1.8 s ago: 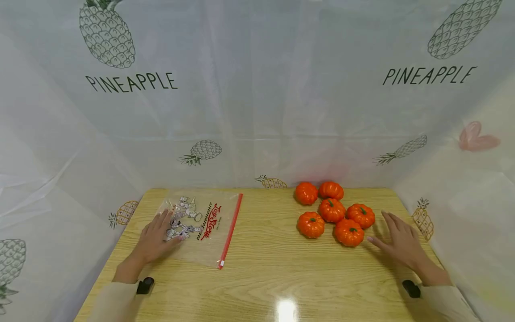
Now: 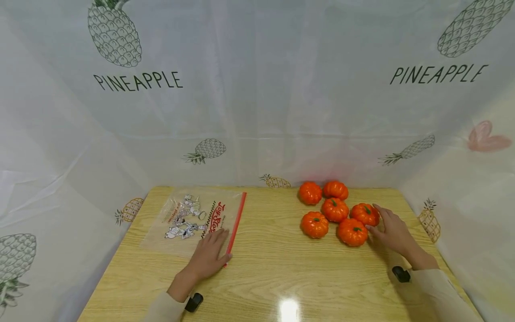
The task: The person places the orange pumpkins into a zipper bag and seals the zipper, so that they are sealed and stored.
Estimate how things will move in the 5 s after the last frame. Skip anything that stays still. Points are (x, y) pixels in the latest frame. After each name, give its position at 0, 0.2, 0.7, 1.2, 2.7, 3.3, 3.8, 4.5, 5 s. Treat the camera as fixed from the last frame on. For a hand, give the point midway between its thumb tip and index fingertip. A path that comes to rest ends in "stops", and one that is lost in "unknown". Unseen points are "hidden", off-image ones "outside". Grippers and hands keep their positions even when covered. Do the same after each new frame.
small orange pumpkin: (365, 216) (365, 216) (365, 216) (365, 216) (376, 213) (353, 215) (311, 227) (270, 233) (252, 231)
left hand: (229, 245) (231, 245) (230, 244) (227, 244) (221, 246) (218, 241) (220, 236) (224, 236) (226, 237)
right hand: (375, 219) (374, 219) (373, 219) (374, 219) (384, 217) (360, 219) (316, 232) (272, 237) (254, 234)

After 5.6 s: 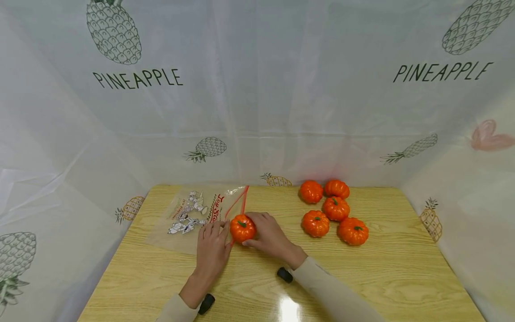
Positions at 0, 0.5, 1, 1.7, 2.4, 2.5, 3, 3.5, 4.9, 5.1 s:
small orange pumpkin: (243, 229) (240, 229) (236, 230) (233, 230) stops
right hand: (244, 231) (239, 232) (233, 232) (239, 233) (253, 231) (258, 231) (284, 237) (318, 236) (360, 236) (360, 236)

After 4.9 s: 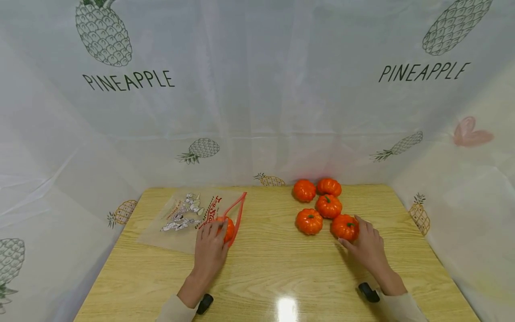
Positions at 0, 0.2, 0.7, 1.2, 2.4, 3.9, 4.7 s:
small orange pumpkin: (223, 230) (223, 229) (223, 229) (223, 229) (223, 229) (220, 229) (206, 229)
small orange pumpkin: (345, 228) (345, 228) (346, 229) (345, 224) (285, 227) (244, 230) (232, 230)
right hand: (352, 232) (352, 233) (354, 233) (352, 228) (289, 232) (246, 233) (233, 233)

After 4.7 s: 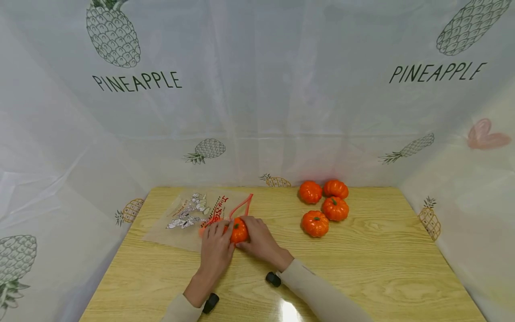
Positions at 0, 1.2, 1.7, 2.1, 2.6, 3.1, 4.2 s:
small orange pumpkin: (212, 230) (202, 231) stops
small orange pumpkin: (237, 231) (233, 229) (228, 229) stops
right hand: (238, 234) (236, 231) (240, 231) (265, 232) (305, 228) (323, 230) (322, 229)

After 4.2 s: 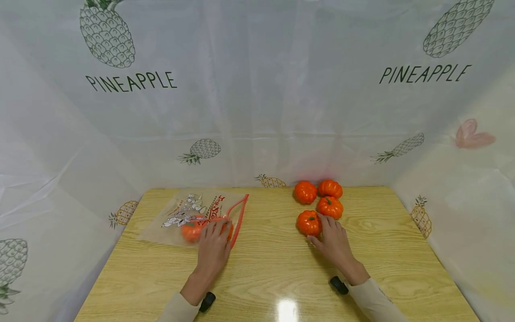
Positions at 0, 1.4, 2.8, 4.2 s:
small orange pumpkin: (222, 229) (221, 228) (221, 228) (211, 226)
small orange pumpkin: (310, 224) (304, 224) (255, 228) (237, 227)
right hand: (317, 228) (310, 228) (259, 231) (238, 229)

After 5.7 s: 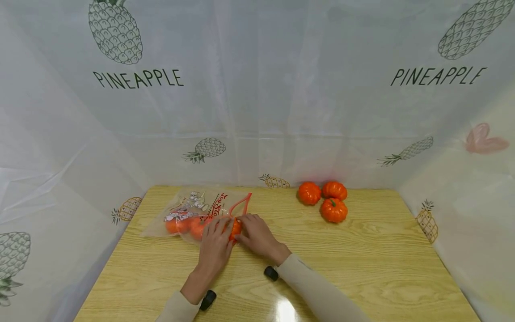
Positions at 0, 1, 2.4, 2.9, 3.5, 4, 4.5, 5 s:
right hand: (234, 230) (235, 232) (268, 226) (300, 226) (322, 225) (338, 220) (345, 213) (344, 211)

